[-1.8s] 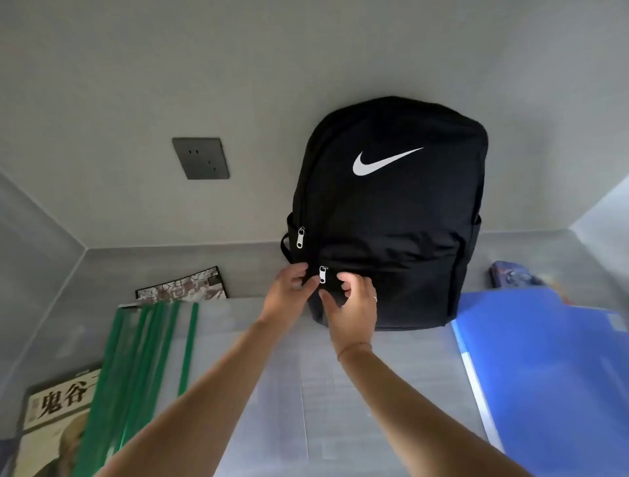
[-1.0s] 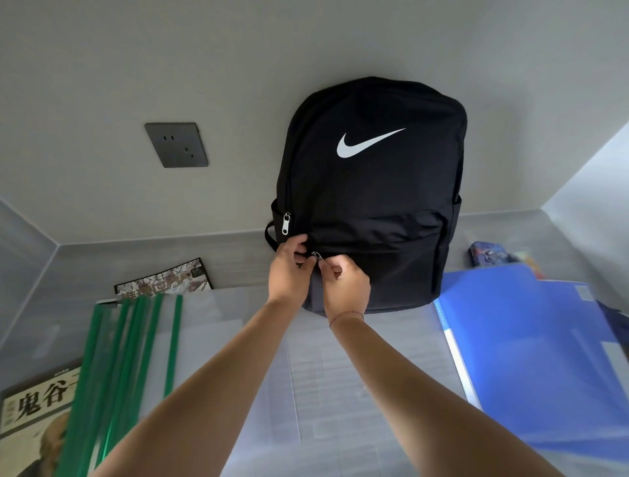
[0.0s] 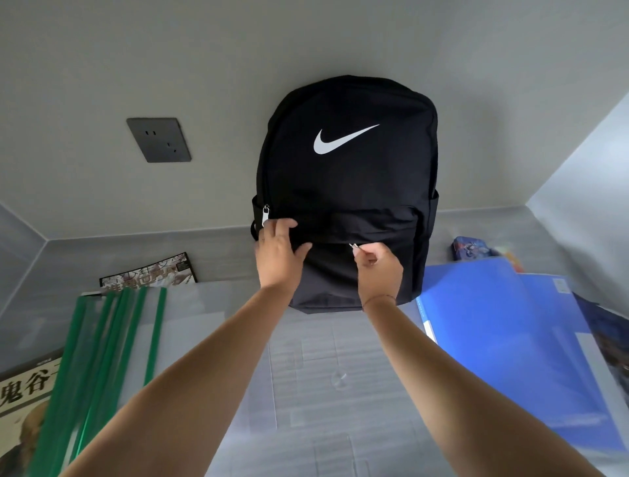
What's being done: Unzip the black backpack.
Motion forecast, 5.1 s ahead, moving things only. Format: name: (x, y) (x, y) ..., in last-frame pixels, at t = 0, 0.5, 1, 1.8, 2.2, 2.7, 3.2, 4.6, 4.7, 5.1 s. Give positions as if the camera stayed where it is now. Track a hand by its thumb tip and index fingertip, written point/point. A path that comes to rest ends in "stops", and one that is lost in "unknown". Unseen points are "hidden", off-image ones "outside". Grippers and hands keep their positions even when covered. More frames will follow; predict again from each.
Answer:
left hand: (305, 244)/(293, 226) (316, 230)/(316, 223) (320, 227)/(320, 221) (285, 215)/(274, 214) (269, 223)/(262, 224) (259, 225)/(263, 227) (273, 210)/(261, 198) (265, 132)/(267, 136) (265, 132)/(267, 137) (339, 122)/(317, 96)
right hand: (359, 248)/(357, 251) (402, 241)/(399, 248) (424, 240)/(421, 247) (373, 233)/(385, 225) (276, 225)/(282, 217) (258, 209)/(258, 218) (273, 199)/(273, 199) (347, 104)/(345, 105) (353, 106)/(351, 107) (337, 105)/(337, 111)

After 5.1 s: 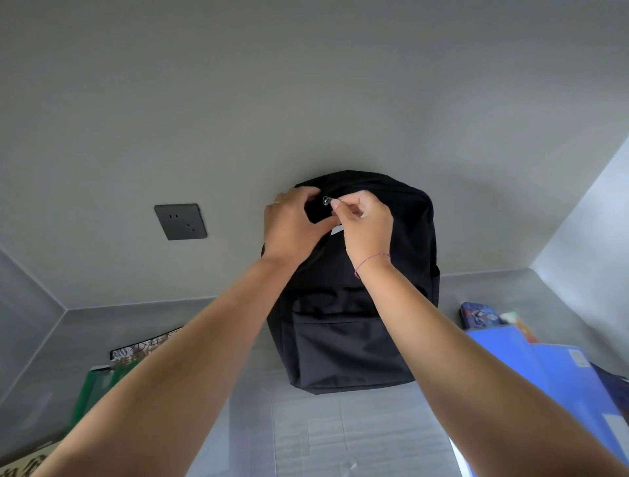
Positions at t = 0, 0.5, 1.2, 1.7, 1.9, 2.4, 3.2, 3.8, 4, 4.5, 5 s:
black Nike backpack: (346, 281) (353, 282) (353, 284) (364, 286) (365, 285) (357, 286) (353, 285) (344, 277) (341, 277) (350, 285) (391, 329)
left hand: (337, 213)/(318, 191) (317, 198)/(314, 190) (346, 203)/(339, 175) (387, 204)/(388, 197) (387, 202)/(387, 197) (373, 200)/(371, 194) (317, 206)/(303, 181) (279, 213)/(276, 209) (280, 214)/(279, 213) (304, 212)/(304, 208) (324, 251)/(308, 255)
right hand: (335, 200)/(335, 204) (354, 191)/(354, 194) (420, 200)/(420, 201) (434, 218)/(431, 225) (441, 235)/(442, 242) (441, 286)/(434, 294) (418, 278)/(436, 282) (329, 309)/(335, 284) (354, 258)/(396, 231) (405, 200)/(403, 196) (348, 210)/(344, 208)

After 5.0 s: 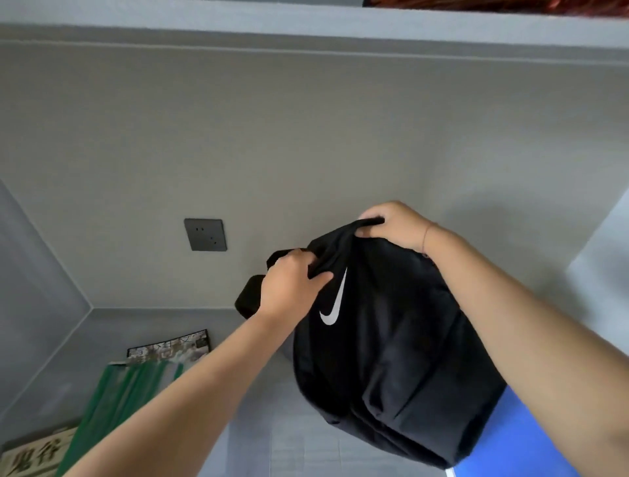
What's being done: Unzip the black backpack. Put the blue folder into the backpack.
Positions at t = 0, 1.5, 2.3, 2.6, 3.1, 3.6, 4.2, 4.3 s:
black Nike backpack: (388, 344) (351, 382) (341, 384) (338, 388) (339, 384) (351, 390) (348, 381) (348, 381)
left hand: (332, 268)/(317, 270) (284, 352)/(274, 351) (266, 399)/(263, 409) (305, 408)/(296, 372) (338, 454)/(341, 442) (331, 331)/(326, 327) (298, 296)/(297, 313) (296, 295)/(292, 315)
right hand: (356, 233)/(352, 231) (405, 463)/(392, 451) (410, 382)/(415, 357) (390, 414)/(403, 369) outside/(368, 442) (411, 346)/(413, 354) (399, 334)/(401, 345) (406, 333)/(404, 341)

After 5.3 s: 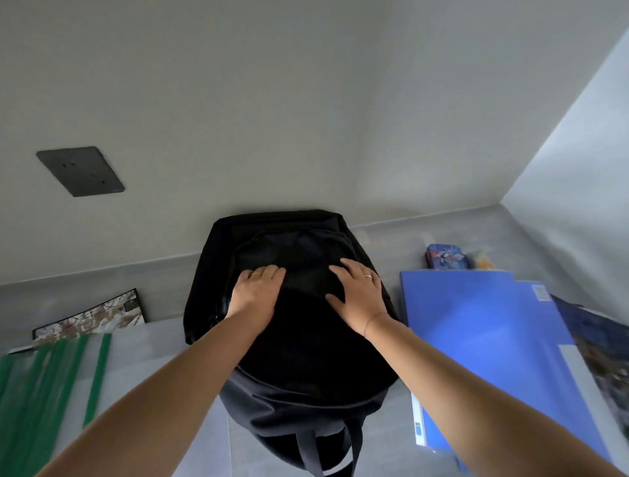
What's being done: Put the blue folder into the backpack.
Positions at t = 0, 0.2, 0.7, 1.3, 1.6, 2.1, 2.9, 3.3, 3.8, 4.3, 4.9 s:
black Nike backpack: (295, 325) (300, 323) (282, 311) (282, 311) (282, 311) (282, 311) (282, 311) (282, 311) (287, 309) (287, 312) (291, 308)
stack of blue folders: (496, 349) (496, 349) (475, 364) (494, 370) (516, 311) (521, 296) (413, 341) (357, 438) (357, 459) (349, 460) (351, 433)
left hand: (272, 292)/(283, 259) (302, 278)/(306, 251) (449, 362)/(412, 327) (466, 349)/(449, 351) (488, 300)/(470, 295) (493, 297)/(480, 274) (364, 284)/(355, 308) (255, 339)/(252, 286) (272, 326)/(278, 286) (273, 301)/(270, 300) (282, 315)/(280, 305)
right hand: (328, 290)/(332, 262) (364, 279)/(372, 252) (527, 354)/(563, 347) (563, 371)/(558, 360) (622, 355)/(589, 320) (599, 341)/(591, 313) (473, 342)/(460, 324) (407, 413)/(394, 398) (396, 425)/(383, 413) (390, 428)/(376, 416) (391, 397)/(382, 396)

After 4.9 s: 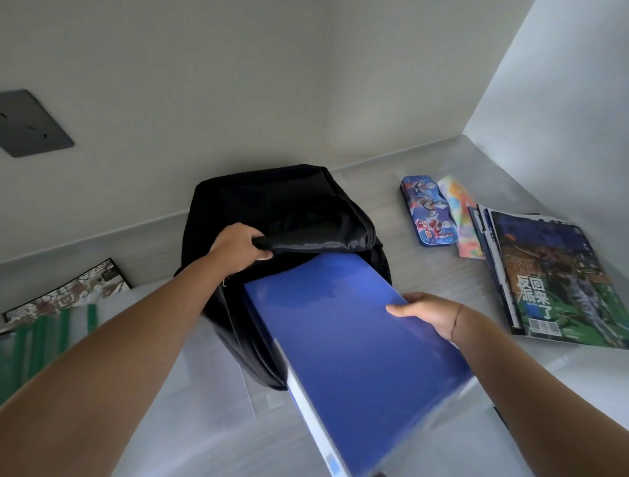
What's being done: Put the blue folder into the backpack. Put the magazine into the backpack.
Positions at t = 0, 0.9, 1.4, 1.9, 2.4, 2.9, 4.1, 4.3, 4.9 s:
black Nike backpack: (280, 251) (283, 256) (281, 266) (283, 266) (261, 256) stops
stack of blue folders: (354, 349) (316, 310) (295, 294) (289, 298) (277, 301) stops
stack of NBA magazines: (552, 277) (552, 277) (552, 277) (552, 277) (552, 277) (552, 277) (530, 271) (530, 255) (528, 227)
left hand: (274, 255)/(270, 247) (274, 255)/(270, 245) (270, 256)/(264, 247) (285, 259)/(274, 235) (429, 228)/(415, 218) (511, 254)/(487, 248) (513, 270)/(499, 257) (514, 258)/(501, 239) (468, 244)/(466, 220)
right hand: (386, 309)/(378, 311) (382, 316)/(386, 328) (340, 277)/(352, 285) (326, 293)/(328, 275) (450, 239)/(455, 226) (557, 259)/(570, 249) (549, 254)/(555, 264) (555, 258)/(565, 249) (581, 234)/(556, 219)

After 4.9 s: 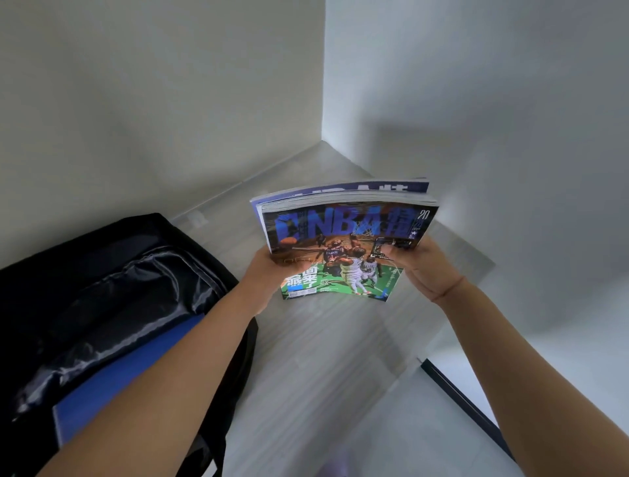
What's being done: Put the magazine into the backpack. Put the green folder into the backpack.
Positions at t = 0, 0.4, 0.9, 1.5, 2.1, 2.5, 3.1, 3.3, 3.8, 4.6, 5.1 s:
black Nike backpack: (113, 334) (113, 334) (113, 334) (113, 334) (128, 320) (124, 328) (130, 348) (128, 348) (117, 356) (91, 362) (91, 362)
stack of NBA magazines: (342, 244) (344, 243) (285, 275) (195, 378) (193, 442) (134, 393) (144, 366) (134, 345) (109, 360) (97, 374) (97, 374)
left hand: (307, 269)/(300, 245) (315, 258)/(309, 243) (244, 257)/(243, 264) (63, 380)/(48, 350) outside/(3, 321) (0, 331)/(10, 339) (13, 336)/(22, 340) (10, 337)/(19, 343) outside outside outside
right hand: (377, 245)/(373, 225) (366, 265)/(364, 250) (320, 265)/(315, 262) (223, 378)/(233, 358) (217, 426)/(225, 411) (152, 367)/(158, 358) (179, 347)/(185, 310) (167, 321)/(175, 292) (136, 360)/(139, 328) outside outside

